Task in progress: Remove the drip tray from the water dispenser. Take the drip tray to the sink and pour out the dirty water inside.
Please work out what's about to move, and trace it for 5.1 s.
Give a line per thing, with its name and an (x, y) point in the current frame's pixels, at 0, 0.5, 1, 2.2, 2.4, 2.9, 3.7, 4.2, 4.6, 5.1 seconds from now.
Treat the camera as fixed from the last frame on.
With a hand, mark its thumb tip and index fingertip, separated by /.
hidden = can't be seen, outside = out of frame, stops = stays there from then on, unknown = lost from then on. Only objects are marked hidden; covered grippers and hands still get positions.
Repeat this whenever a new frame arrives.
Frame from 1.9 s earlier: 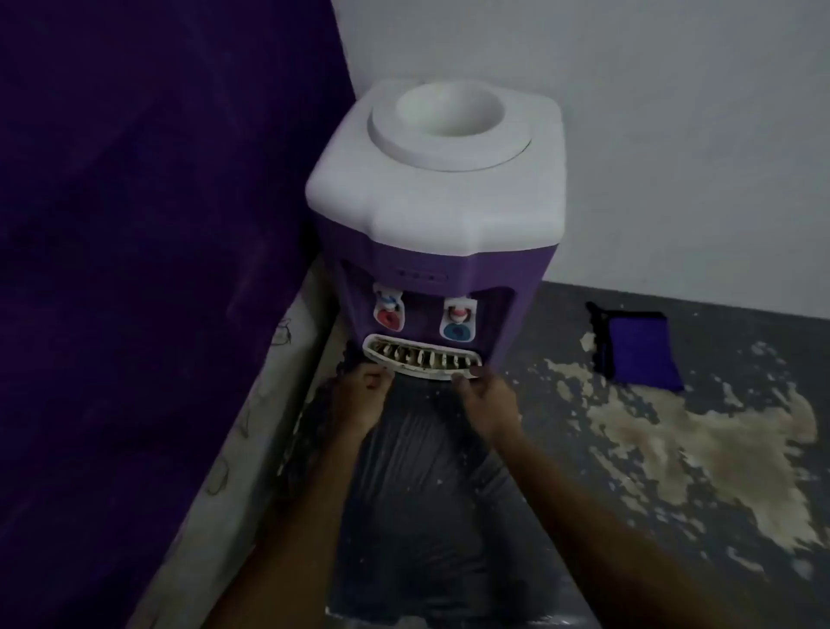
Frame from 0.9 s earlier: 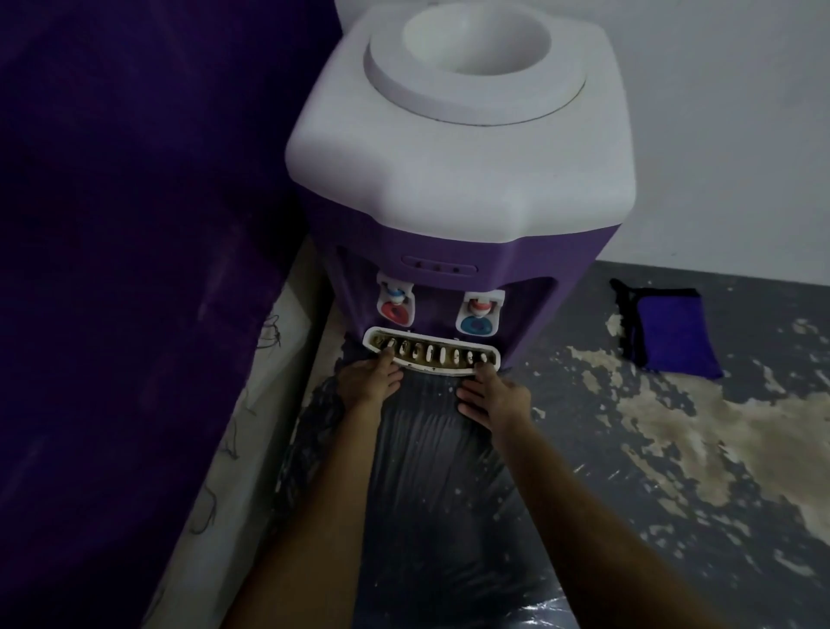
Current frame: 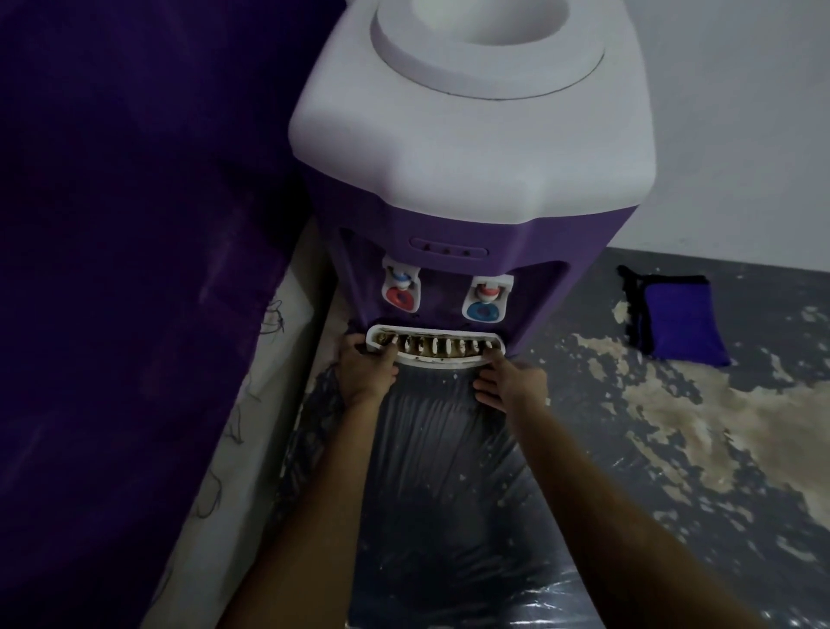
white slotted drip tray: (436, 346) (432, 348) (434, 353) (320, 543) outside hidden hidden hidden hidden hidden
left hand: (395, 343)/(371, 340) (374, 340)/(368, 337) (368, 342)/(366, 347) outside outside unknown
right hand: (483, 353)/(486, 369) (487, 351)/(499, 362) (496, 349)/(506, 360) (393, 443)/(406, 438) (321, 546)/(338, 526) outside unknown

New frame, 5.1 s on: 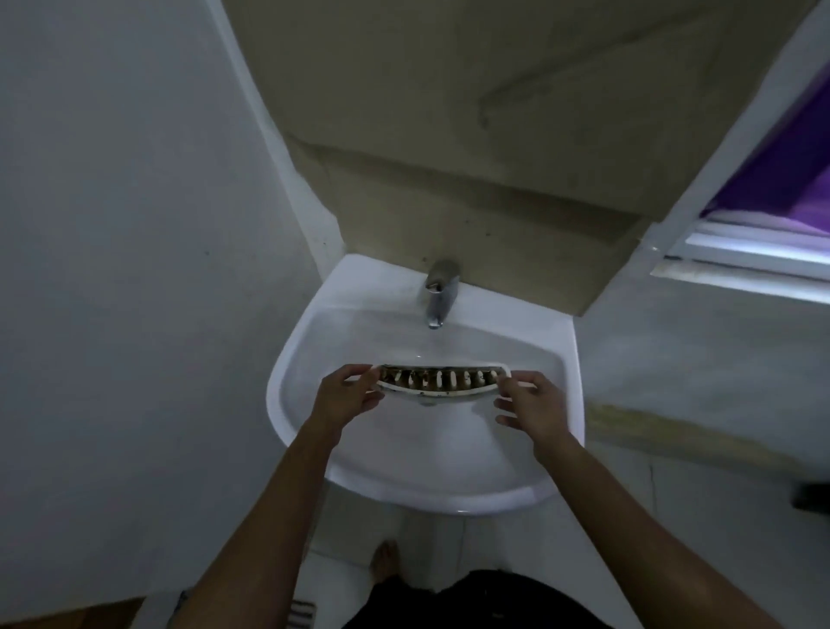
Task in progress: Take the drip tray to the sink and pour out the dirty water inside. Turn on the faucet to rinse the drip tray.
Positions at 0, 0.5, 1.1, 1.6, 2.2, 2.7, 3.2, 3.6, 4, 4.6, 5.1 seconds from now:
white slotted drip tray: (441, 381) (432, 382) (429, 379) (428, 379) (432, 376) (429, 383) (430, 375) (426, 374) (427, 380) (427, 370) (429, 376)
left hand: (377, 369)/(377, 369) (378, 366)/(379, 371) (383, 358)/(376, 378) (384, 360)/(376, 381) (385, 357)/(375, 381) (386, 356)/(372, 388) (383, 348)/(372, 383) (378, 349)/(367, 380) (382, 365)/(376, 375) (379, 358)/(381, 354) (383, 362)/(386, 364)
right hand: (501, 378)/(506, 378) (487, 382)/(494, 390) (483, 374)/(484, 395) (483, 366)/(486, 393) (484, 362)/(486, 390) (480, 366)/(479, 399) (482, 356)/(481, 396) (479, 356)/(478, 393) (477, 374)/(480, 386) (473, 376)/(478, 368) (457, 327)/(465, 325)

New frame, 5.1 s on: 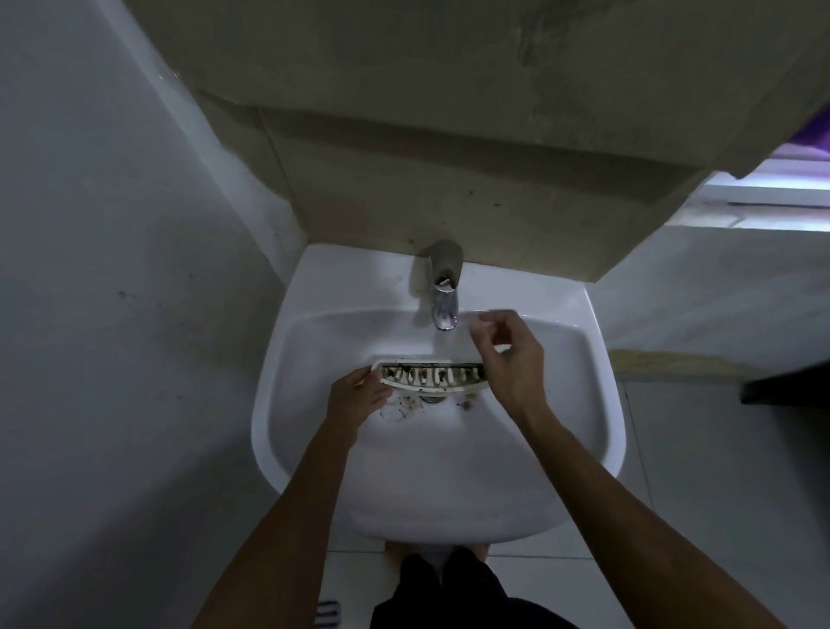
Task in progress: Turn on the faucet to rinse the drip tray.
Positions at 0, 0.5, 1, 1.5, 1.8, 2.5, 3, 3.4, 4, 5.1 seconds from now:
white slotted drip tray: (436, 376) (436, 370) (432, 373) (429, 368) (430, 363) (430, 371) (428, 373) (426, 368) (421, 363) (425, 357)
left hand: (381, 371)/(382, 370) (380, 362)/(381, 358) (376, 362)/(377, 357) (374, 365)/(374, 361) (376, 359)/(376, 354) (398, 372)/(393, 377) (433, 355)/(371, 367) (404, 342)/(372, 360) (418, 358)/(366, 347) (418, 362)/(374, 342)
right hand: (474, 326)/(481, 320) (439, 285)/(450, 258) (444, 252)/(452, 237) (471, 352)/(467, 350) (448, 372)/(459, 359) (435, 364)/(472, 360) (439, 352)/(468, 357) (464, 350)/(465, 350) (460, 356)/(453, 344) (443, 353)/(454, 341)

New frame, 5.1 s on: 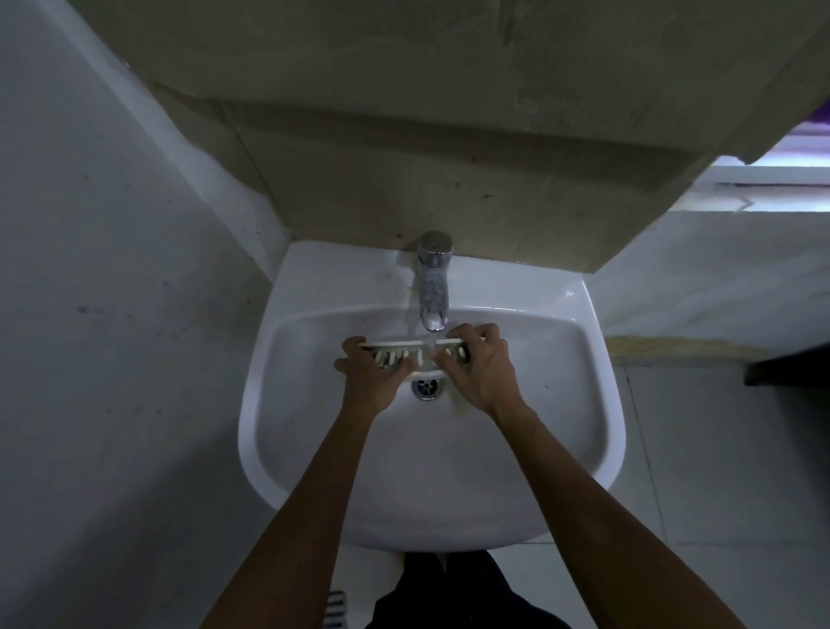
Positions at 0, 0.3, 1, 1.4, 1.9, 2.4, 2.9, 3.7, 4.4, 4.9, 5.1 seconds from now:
white slotted drip tray: (418, 357) (421, 357) (410, 361) (410, 361) (405, 359) (405, 354) (406, 354) (384, 363) (391, 384) stops
left hand: (410, 362)/(364, 342) (421, 363)/(368, 348) (421, 356)/(355, 342) (421, 356)/(354, 344) (412, 352)/(347, 349) (411, 347)/(341, 334) (414, 350)/(345, 336) (413, 354)/(382, 362) (420, 356)/(389, 364) stops
right hand: (436, 352)/(448, 339) (426, 357)/(456, 337) (440, 363)/(438, 342) (447, 358)/(437, 340) (442, 353)/(431, 351) (456, 346)/(438, 335) (458, 341)/(439, 334) (434, 346)/(430, 334) (435, 349)/(434, 338) stops

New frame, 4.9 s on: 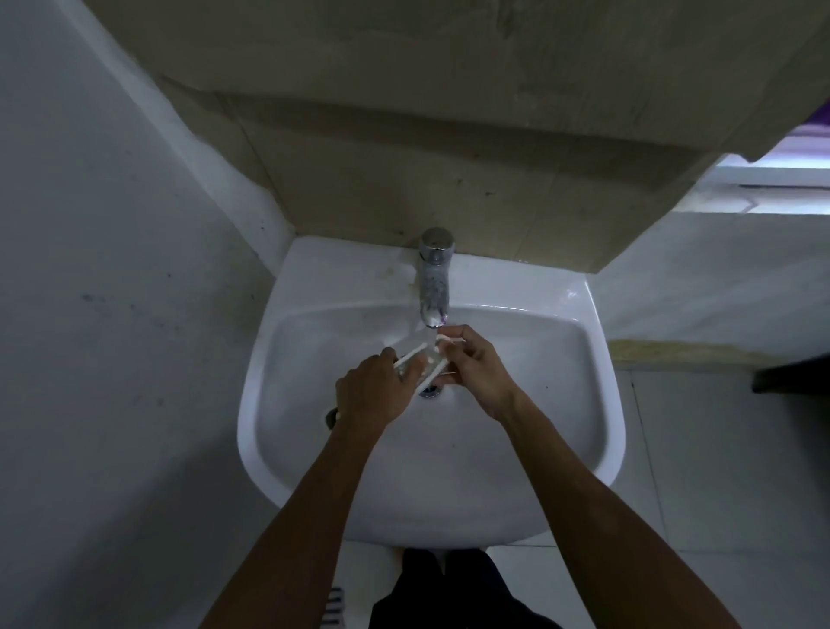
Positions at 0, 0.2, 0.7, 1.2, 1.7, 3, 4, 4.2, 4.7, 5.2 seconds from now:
white slotted drip tray: (392, 384) (392, 385) (390, 389) (388, 393) (395, 402) (398, 391) (407, 394) (402, 391) (398, 391) (392, 383)
left hand: (422, 356)/(392, 364) (420, 359)/(393, 366) (418, 363)/(392, 370) (410, 357)/(396, 358) (416, 355)/(405, 378) (412, 368)/(404, 346) (412, 358)/(413, 370) (412, 360)/(407, 366) (417, 358)/(416, 370) (407, 366)/(411, 344)
right hand: (441, 342)/(435, 338) (441, 348)/(431, 338) (442, 355)/(427, 344) (444, 345)/(427, 336) (434, 347)/(422, 339) (458, 334)/(438, 351) (430, 348)/(431, 339) (430, 348)/(437, 347) (449, 353)/(440, 347) (444, 349)/(438, 344)

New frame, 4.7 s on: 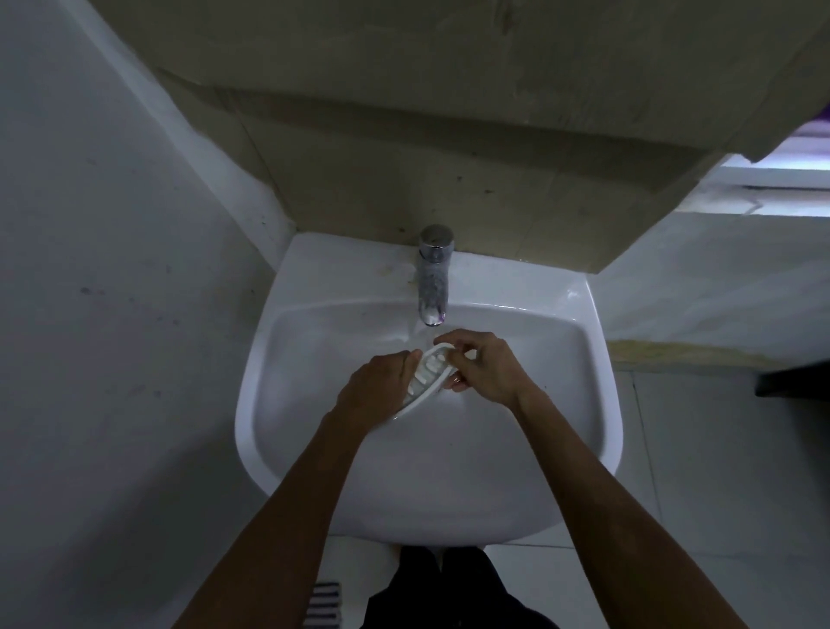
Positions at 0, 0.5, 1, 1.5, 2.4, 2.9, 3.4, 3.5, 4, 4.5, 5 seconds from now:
white slotted drip tray: (396, 388) (389, 380) (380, 364) (397, 356) (403, 347) (419, 354) (428, 361) (431, 363) (434, 368) (439, 372) (447, 379)
left hand: (415, 355)/(414, 368) (405, 363)/(409, 341) (399, 351)/(398, 345) (426, 355)/(345, 324) (405, 348)/(322, 315) (423, 355)/(375, 306) (418, 360)/(399, 313) (418, 364)/(406, 313) (425, 351)/(408, 313) (423, 344)/(405, 336) (429, 347)/(423, 357)
right hand: (447, 351)/(438, 344) (441, 347)/(436, 342) (425, 337)/(420, 343) (446, 352)/(437, 356) (458, 345)/(446, 348) (427, 368)/(426, 328) (428, 378)/(437, 338) (431, 379)/(440, 340) (435, 383)/(441, 343) (442, 387)/(447, 351) (453, 397)/(457, 366)

